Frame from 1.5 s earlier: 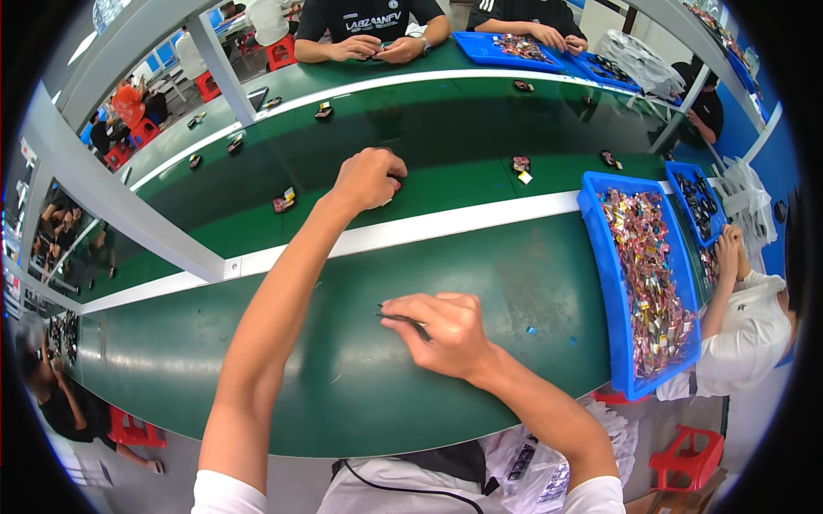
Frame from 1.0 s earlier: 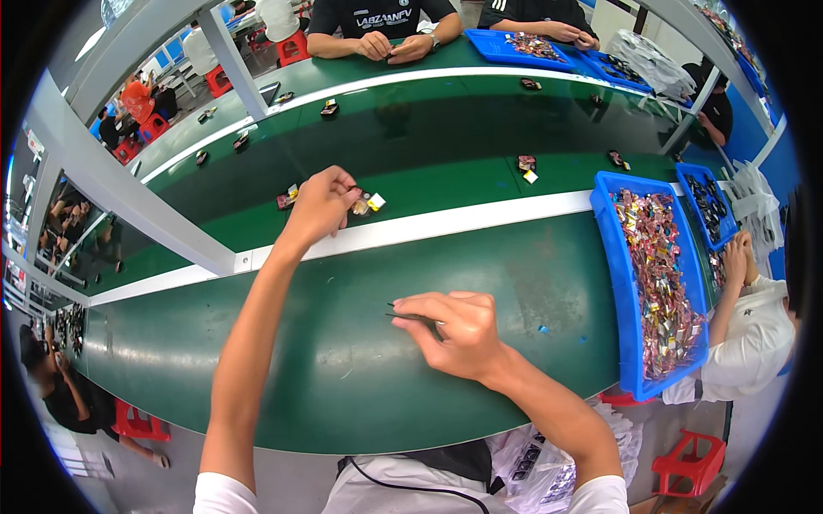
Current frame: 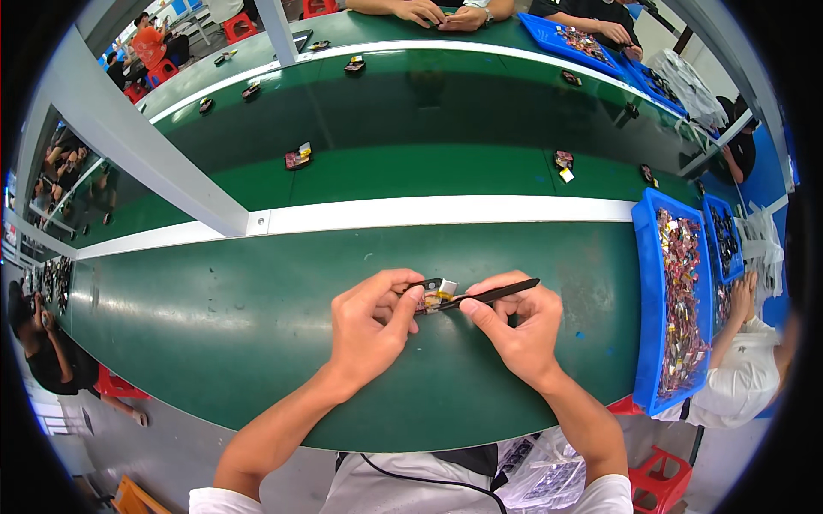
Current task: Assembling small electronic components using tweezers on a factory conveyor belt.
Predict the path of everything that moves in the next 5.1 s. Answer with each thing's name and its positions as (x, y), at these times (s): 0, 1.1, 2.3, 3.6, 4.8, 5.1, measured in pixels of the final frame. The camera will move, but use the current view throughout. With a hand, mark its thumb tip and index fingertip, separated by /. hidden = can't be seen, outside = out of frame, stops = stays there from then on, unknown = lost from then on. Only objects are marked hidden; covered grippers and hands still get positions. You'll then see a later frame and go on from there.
black tweezers: (486, 294) (488, 287) (489, 306) (486, 307) (477, 338) (466, 321)
left hand: (416, 290)/(418, 280) (425, 296)/(429, 280) (428, 293)/(434, 277) (421, 288)/(428, 269) (429, 297)/(432, 281) (422, 286)/(426, 275)
right hand: (468, 301)/(474, 291) (472, 296)/(471, 287) (468, 309)/(473, 304) (464, 311)/(470, 301) (463, 329)/(457, 331) (453, 321)/(457, 316)

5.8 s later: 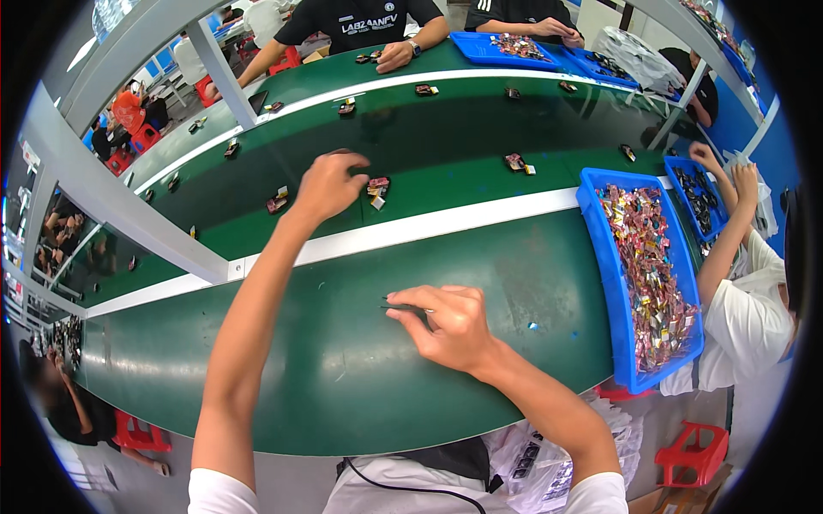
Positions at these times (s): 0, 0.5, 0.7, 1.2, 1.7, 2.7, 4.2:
black tweezers: (406, 308) (413, 296) (415, 290) (418, 293) (421, 308) (424, 297) (425, 315)
small black electronic module with battery: (378, 189) (362, 202) (352, 208) (340, 309) (352, 307) (363, 308) (364, 308)
left hand: (363, 178)/(366, 165) (363, 191)/(360, 185) (350, 201)/(345, 200) (346, 300)/(341, 302) (362, 306)/(362, 296) (372, 314)/(376, 300) (366, 305)/(381, 299)
right hand: (395, 311)/(399, 304) (399, 303)/(405, 293) (400, 299)/(404, 286) (401, 307)/(405, 292) (400, 321)/(405, 312) (407, 309)/(409, 300) (401, 321)/(406, 318)

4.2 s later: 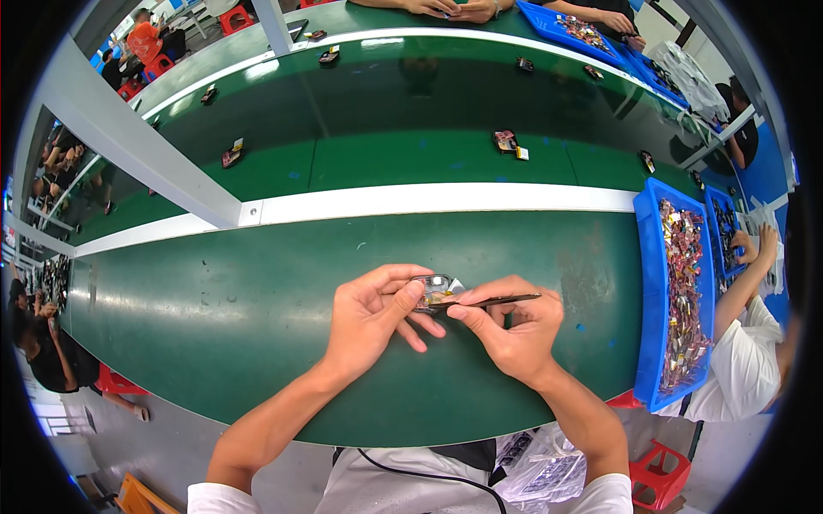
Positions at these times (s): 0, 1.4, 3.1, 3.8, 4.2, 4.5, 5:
black tweezers: (486, 302) (480, 310) (471, 323) (472, 295) (465, 295) (464, 298) (480, 290)
small black electronic module with battery: (436, 292) (433, 290) (430, 294) (319, 135) (297, 143) stops
small black electronic module with battery: (507, 143) (507, 143) (507, 143) (507, 143) (412, 145) (411, 161) (415, 270)
left hand: (418, 279)/(430, 272) (414, 282)/(425, 267) (421, 293)/(426, 277) (313, 112)/(306, 107) (401, 136)/(398, 122) (392, 144)/(387, 142) (385, 252)/(388, 242)
right hand: (457, 304)/(464, 301) (452, 313)/(461, 305) (445, 319)/(450, 317) (454, 294)/(462, 290) (451, 294)/(461, 293) (451, 298)/(459, 297) (457, 302)/(464, 290)

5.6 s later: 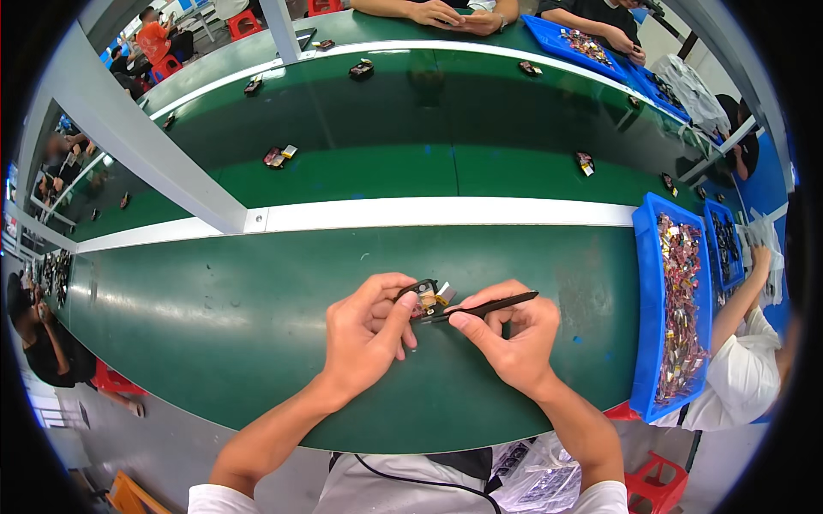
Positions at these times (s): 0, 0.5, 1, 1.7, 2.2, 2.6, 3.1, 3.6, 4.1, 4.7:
black tweezers: (482, 307) (484, 302) (488, 293) (488, 298) (486, 312) (486, 313) (486, 313) (479, 324) (478, 339) (460, 351)
left hand: (411, 299)/(413, 285) (414, 299)/(416, 286) (421, 305)/(423, 289) (418, 298)/(428, 288) (416, 297)/(434, 290) (417, 298)/(432, 286) (419, 305)/(432, 285) (417, 303)/(428, 283) (422, 304)/(431, 285) (421, 308)/(427, 292)
right hand: (458, 315)/(467, 304) (461, 307)/(470, 297) (462, 305)/(467, 295) (462, 309)/(468, 301) (459, 319)/(466, 314) (460, 321)/(469, 314) (456, 320)/(466, 313) (452, 327)/(461, 319) (453, 333)/(454, 331) (446, 341)/(443, 340)

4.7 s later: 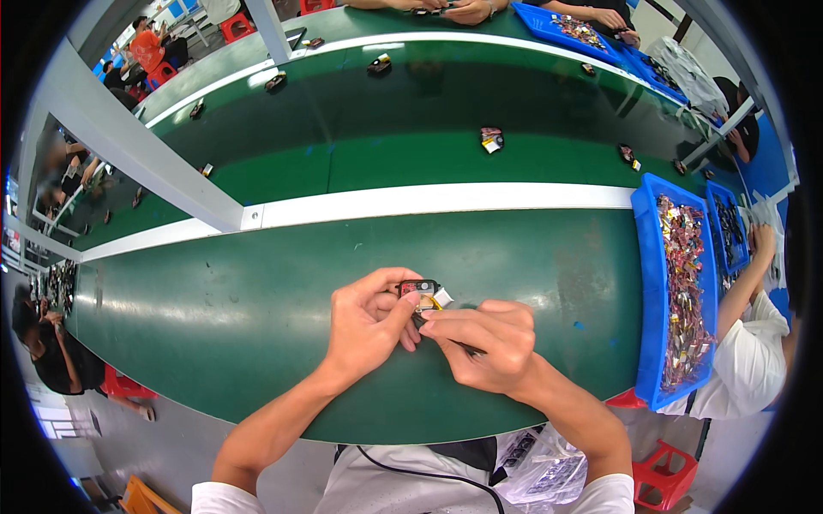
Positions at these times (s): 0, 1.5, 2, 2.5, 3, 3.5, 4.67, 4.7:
black tweezers: (455, 339) (461, 298) (474, 288) (487, 280) (481, 286) (481, 275) stops
small black electronic module with battery: (420, 297) (288, 155) stops
small black electronic module with battery: (491, 137) (447, 149) (410, 247) (418, 279) (424, 283) stops
left hand: (416, 297)/(421, 282) (439, 139)/(438, 136) (389, 238)/(393, 229) (410, 281)/(417, 268) (414, 285)/(421, 267) (421, 291)/(426, 268) stops
right hand: (442, 330)/(438, 328) (447, 293)/(455, 291) (449, 298)/(458, 293) (463, 288)/(470, 277) (455, 296)/(465, 283) (460, 286)/(464, 275) stops

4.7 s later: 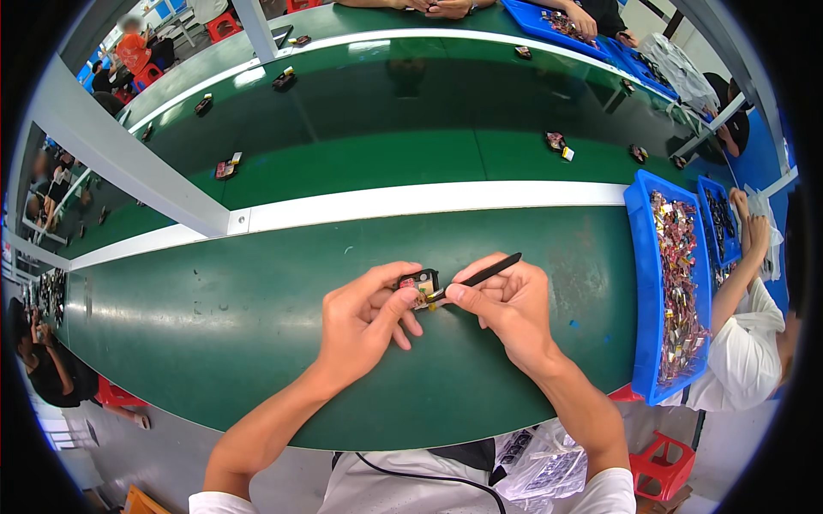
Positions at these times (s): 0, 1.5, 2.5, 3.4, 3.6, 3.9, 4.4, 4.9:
black tweezers: (478, 276) (475, 313) (475, 306) (469, 331) (465, 332) (451, 324) (449, 300) (457, 300)
small black electronic module with battery: (419, 288) (418, 286) (419, 283) (424, 287) (422, 288) (430, 293) (326, 139) (326, 139)
small black electronic module with battery: (556, 143) (556, 143) (556, 143) (556, 143) (556, 143) (556, 143) (556, 143) (474, 142)
left hand: (412, 293)/(418, 268) (401, 284)/(418, 266) (399, 284)/(414, 265) (411, 292)/(419, 270) (411, 293)/(418, 272) (409, 287)/(413, 271) (275, 118)/(265, 109) (457, 127)/(448, 124)
right hand: (454, 289)/(457, 279) (445, 310)/(449, 306) (443, 310)/(453, 302) (443, 322)/(441, 322) (442, 322)/(438, 322) (436, 317)/(436, 319) (432, 297)/(441, 295) (442, 296)/(449, 292)

